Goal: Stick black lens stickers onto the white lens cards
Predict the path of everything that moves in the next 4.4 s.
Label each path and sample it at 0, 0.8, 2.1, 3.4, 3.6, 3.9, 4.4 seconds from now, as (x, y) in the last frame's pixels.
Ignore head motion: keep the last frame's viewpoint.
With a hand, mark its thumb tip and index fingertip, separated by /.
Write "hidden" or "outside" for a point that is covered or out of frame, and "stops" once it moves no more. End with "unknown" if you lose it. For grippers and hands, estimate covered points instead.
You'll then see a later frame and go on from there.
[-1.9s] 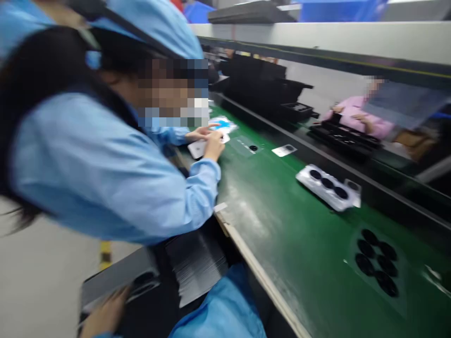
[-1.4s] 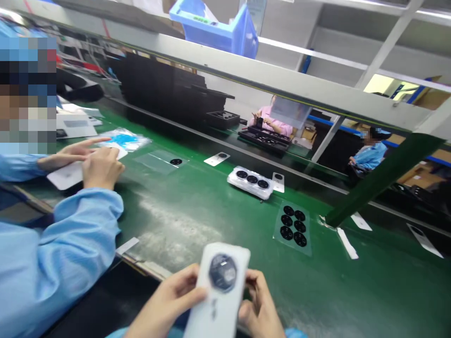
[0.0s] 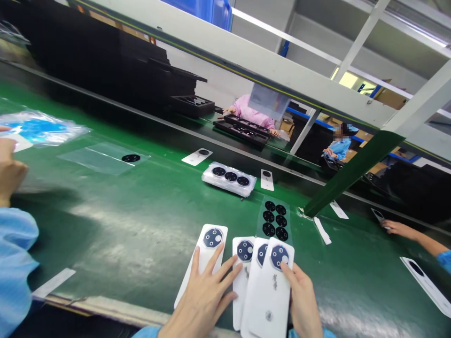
white phone back card: (241, 280) (233, 275) stops
white phone back card: (253, 284) (272, 281) (263, 276) stops
white phone back card: (272, 289) (305, 295) (296, 286) stops
left hand: (230, 285)/(243, 264) (266, 333)/(282, 296) (257, 313)/(262, 304) (288, 302)/(289, 293) stops
right hand: (281, 260)/(274, 259) (307, 266)/(299, 270) (233, 207)/(234, 202) (302, 272)/(301, 269) (302, 274)/(298, 276) (299, 272)/(295, 275) (298, 268)/(295, 274)

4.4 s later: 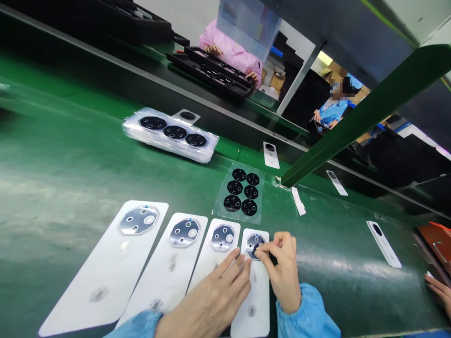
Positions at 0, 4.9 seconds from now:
left hand: (244, 292)/(249, 277) (242, 285)/(256, 267)
right hand: (262, 249)/(257, 256) (308, 285)/(298, 262)

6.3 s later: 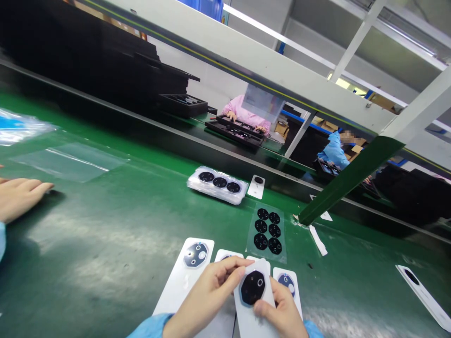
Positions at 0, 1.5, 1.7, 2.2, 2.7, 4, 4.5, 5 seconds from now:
white phone back card with black lens sticker: (255, 308) (257, 316) (257, 317) (257, 321) (259, 323) (288, 324) (292, 324) (291, 326)
left hand: (249, 267)/(257, 266) (251, 303)/(264, 267) (249, 305)/(263, 268) (250, 304)/(263, 271) (251, 306)/(263, 272) (267, 287)/(273, 276) (265, 297)/(274, 273) (268, 289)/(270, 279)
right hand: (256, 306)/(245, 287) (273, 281)/(265, 282) (274, 282)/(265, 282) (276, 287)/(266, 287) (278, 287)/(265, 288) (282, 290)/(273, 279) (282, 291)/(268, 278) (279, 292)/(266, 280)

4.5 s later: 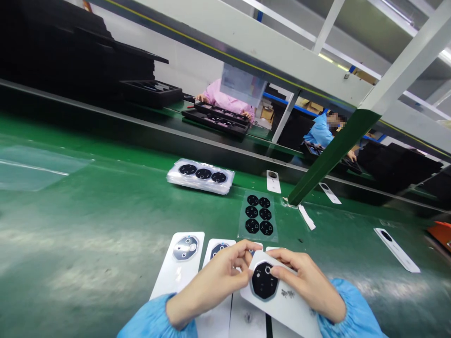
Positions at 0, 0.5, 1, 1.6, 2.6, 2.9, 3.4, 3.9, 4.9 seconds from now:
white phone back card with black lens sticker: (282, 294) (281, 296) (281, 296) (278, 298) (278, 297) (277, 297) (277, 299) (280, 299) (277, 313)
left hand: (255, 275)/(264, 253) (258, 268)/(260, 259) (254, 277)/(261, 257) (254, 267)/(257, 262) (251, 272)/(260, 261) (251, 270)/(258, 263) (254, 260)/(258, 264) (255, 260)/(261, 258) (255, 281)/(255, 278)
right hand: (271, 267)/(258, 258) (269, 269)/(256, 261) (269, 269)/(256, 261) (267, 270)/(256, 266) (267, 273)/(257, 269) (267, 273)/(257, 269) (266, 273)/(256, 266) (268, 270)/(259, 267) (261, 287)/(255, 283)

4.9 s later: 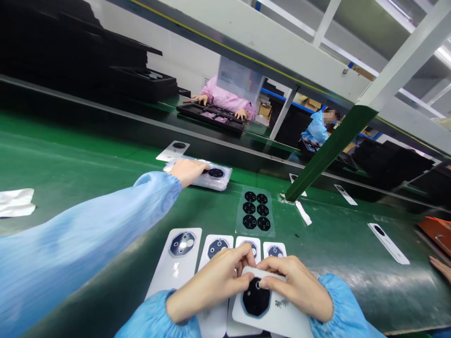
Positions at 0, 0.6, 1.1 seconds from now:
white phone back card with black lens sticker: (273, 305) (277, 305) (273, 296)
left hand: (252, 276)/(252, 273) (252, 282)/(260, 271) (257, 247)/(256, 257)
right hand: (258, 281)/(252, 278) (262, 281)/(257, 279) (266, 270)/(270, 264)

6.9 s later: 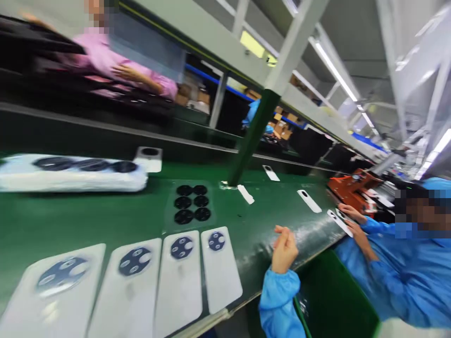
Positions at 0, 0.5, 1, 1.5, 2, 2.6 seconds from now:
left hand: (292, 238)/(292, 231) (270, 232)/(282, 224) unknown

